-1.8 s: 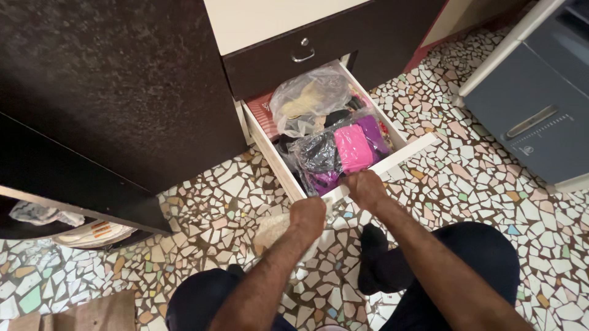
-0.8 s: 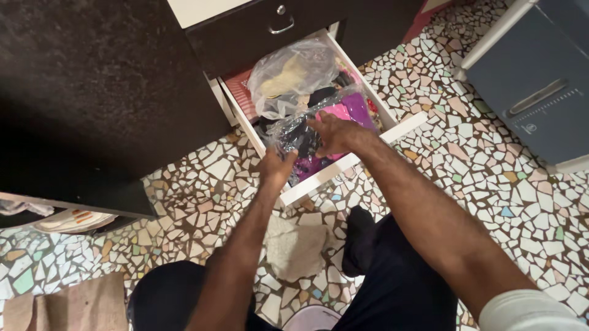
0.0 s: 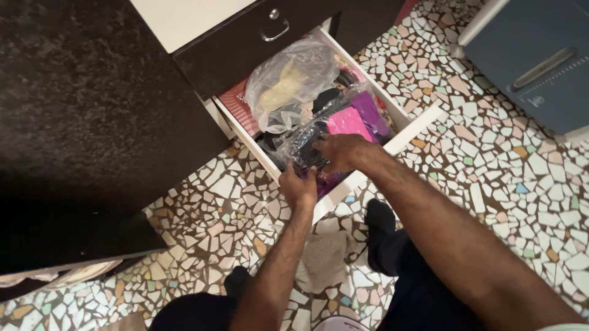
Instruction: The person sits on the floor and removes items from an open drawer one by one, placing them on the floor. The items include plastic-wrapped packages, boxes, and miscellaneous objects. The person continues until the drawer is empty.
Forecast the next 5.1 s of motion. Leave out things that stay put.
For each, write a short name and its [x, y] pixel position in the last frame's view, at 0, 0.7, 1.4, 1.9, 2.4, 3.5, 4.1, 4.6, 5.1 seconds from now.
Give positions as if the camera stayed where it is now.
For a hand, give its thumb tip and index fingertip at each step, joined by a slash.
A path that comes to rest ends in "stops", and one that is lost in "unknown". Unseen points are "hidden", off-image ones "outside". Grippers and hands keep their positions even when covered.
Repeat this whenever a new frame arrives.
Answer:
plastic-wrapped pink, purple and black package: [333, 136] [331, 148] [350, 127] [331, 130] [299, 146] [157, 207] [158, 192] [204, 197] [181, 229]
left hand: [315, 169]/[292, 158] [316, 169]/[299, 152] [328, 139]/[312, 129] [300, 137]/[294, 125] [255, 147]/[264, 143] [140, 203]/[108, 178] [108, 226]/[97, 216] [150, 209]/[131, 191] [198, 201]/[188, 182]
right hand: [327, 178]/[315, 144] [344, 173]/[341, 133] [344, 173]/[340, 123] [350, 180]/[369, 105] [309, 170]/[309, 123] [187, 218]/[151, 198] [174, 209]/[162, 193] [214, 223]/[211, 214] [266, 186]/[262, 169]

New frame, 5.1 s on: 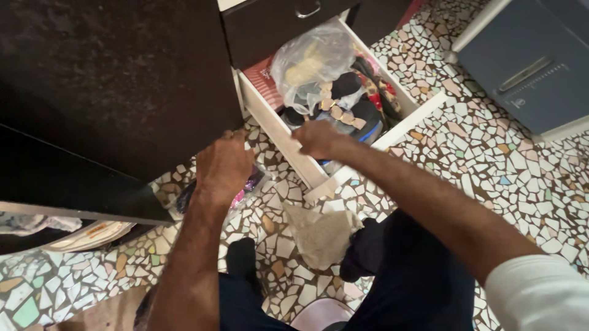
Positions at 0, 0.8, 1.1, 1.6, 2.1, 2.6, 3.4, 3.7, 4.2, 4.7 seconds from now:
translucent bag with yellowish item: [311, 64] [311, 64] [311, 64] [310, 71] [323, 82] [310, 66] [317, 63] [314, 63] [323, 65] [330, 53]
left hand: [253, 150]/[243, 133] [306, 147]/[295, 118] [308, 141]/[296, 116] [302, 143]/[293, 128] [302, 146]/[288, 135] [300, 144]/[286, 133] [299, 140]/[285, 130] [299, 140]/[287, 131] [301, 140]/[287, 128] [298, 134]/[282, 118]
right hand: [300, 153]/[295, 138] [349, 132]/[347, 116] [333, 120]/[330, 105] [308, 123]/[309, 120] [348, 139]/[343, 135] [303, 88]/[305, 58] [298, 95]/[281, 80] [293, 84]/[272, 68] [285, 93]/[269, 80] [325, 57]/[324, 18]

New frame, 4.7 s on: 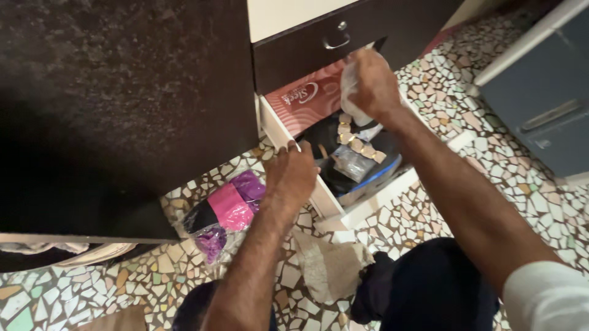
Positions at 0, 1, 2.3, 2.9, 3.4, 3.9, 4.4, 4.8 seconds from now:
translucent bag with yellowish item: [357, 90] [375, 142] [526, 151] [452, 233] [462, 227] [456, 206] stops
left hand: [318, 169]/[303, 151] [351, 177]/[342, 163] [390, 208]/[377, 172] [379, 219]/[381, 184] [382, 221]/[378, 185] [343, 193]/[338, 186] [320, 191]/[312, 188] [326, 184]/[319, 182]
right hand: [351, 92]/[355, 56] [378, 165]/[376, 148] [509, 186]/[498, 177] [448, 245]/[452, 244] [473, 240]/[490, 243] [401, 167]/[395, 150] [362, 188]/[353, 154] [366, 173]/[346, 167]

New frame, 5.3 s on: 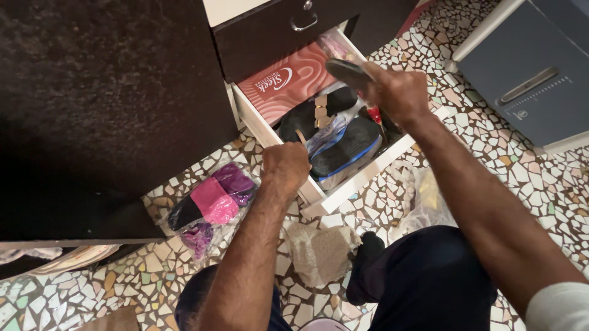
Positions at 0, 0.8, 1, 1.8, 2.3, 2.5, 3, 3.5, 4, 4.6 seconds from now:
black sandal with gold strap and plastic wrap: [359, 79] [324, 108] [325, 107] [323, 96] [345, 63] [416, 41] [465, 169] [408, 174] [403, 183] [403, 183]
black sandal with gold strap: [317, 114] [317, 114] [317, 114] [320, 104] [347, 70] [412, 51] [456, 176] [408, 184] [407, 194] [407, 194]
left hand: [309, 165]/[299, 161] [314, 165]/[302, 161] [314, 165]/[303, 160] [318, 161]/[307, 157] [321, 162]/[307, 152] [332, 164]/[320, 158] [346, 194]/[343, 194] [341, 200]/[339, 182] [346, 204]/[345, 185] [310, 163]/[305, 156]
right hand: [360, 83]/[363, 70] [296, 144]/[282, 127] [291, 145]/[283, 127] [303, 128]/[288, 114] [352, 88]/[330, 64] [430, 72]/[435, 43] [478, 184]/[474, 171] [411, 198]/[400, 184] [423, 174]/[426, 174] [349, 172]/[324, 147]

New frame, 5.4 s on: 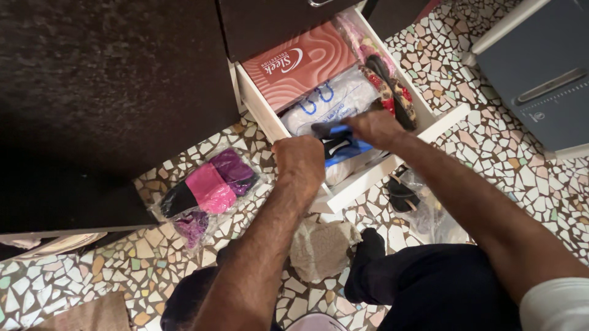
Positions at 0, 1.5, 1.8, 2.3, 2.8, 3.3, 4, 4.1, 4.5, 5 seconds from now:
blue and black flip-flops: [348, 138] [537, 181] [468, 232] [455, 207] stops
left hand: [311, 163]/[307, 156] [341, 185]/[336, 178] [346, 191]/[343, 193] [346, 198]/[343, 194] [346, 164]/[343, 145] [309, 147]/[309, 108] [302, 152]/[306, 112] [302, 153]/[304, 113] [309, 150]/[310, 113] [314, 156]/[312, 116]
right hand: [352, 136]/[342, 124] [537, 199]/[560, 194] [475, 232]/[488, 226] [486, 199]/[511, 194] [419, 127]/[410, 113] [336, 124]/[349, 119] [307, 130]/[314, 132] [306, 132]/[323, 135] [309, 122]/[307, 130] [311, 115]/[306, 121]

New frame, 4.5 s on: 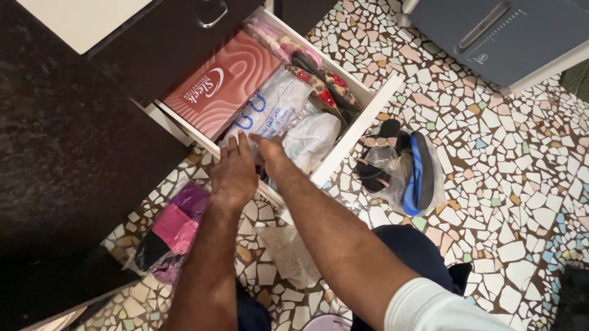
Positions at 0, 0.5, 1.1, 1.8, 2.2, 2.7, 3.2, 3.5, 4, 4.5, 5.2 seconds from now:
white plastic package with blue print: [269, 110] [267, 107] [268, 105] [293, 112] [262, 127] [263, 145] [260, 163] [275, 170] [251, 163] [260, 155] [243, 137]
left hand: [247, 168]/[237, 131] [254, 171]/[241, 132] [261, 173]/[240, 132] [258, 131]/[227, 118] [269, 150]/[263, 139] [257, 158]/[248, 138] [249, 171]/[235, 152] [251, 171]/[245, 154] [235, 165]/[225, 148] [231, 152]/[219, 142] [233, 151]/[229, 137]
right hand: [252, 133]/[254, 141] [252, 126]/[250, 133] [251, 126]/[252, 136] [288, 125]/[280, 129] [275, 148]/[274, 144] [262, 178]/[267, 137] [246, 181]/[255, 128] [248, 193]/[231, 157] [240, 177]/[223, 158] [211, 196]/[212, 172] [235, 159]/[234, 138]

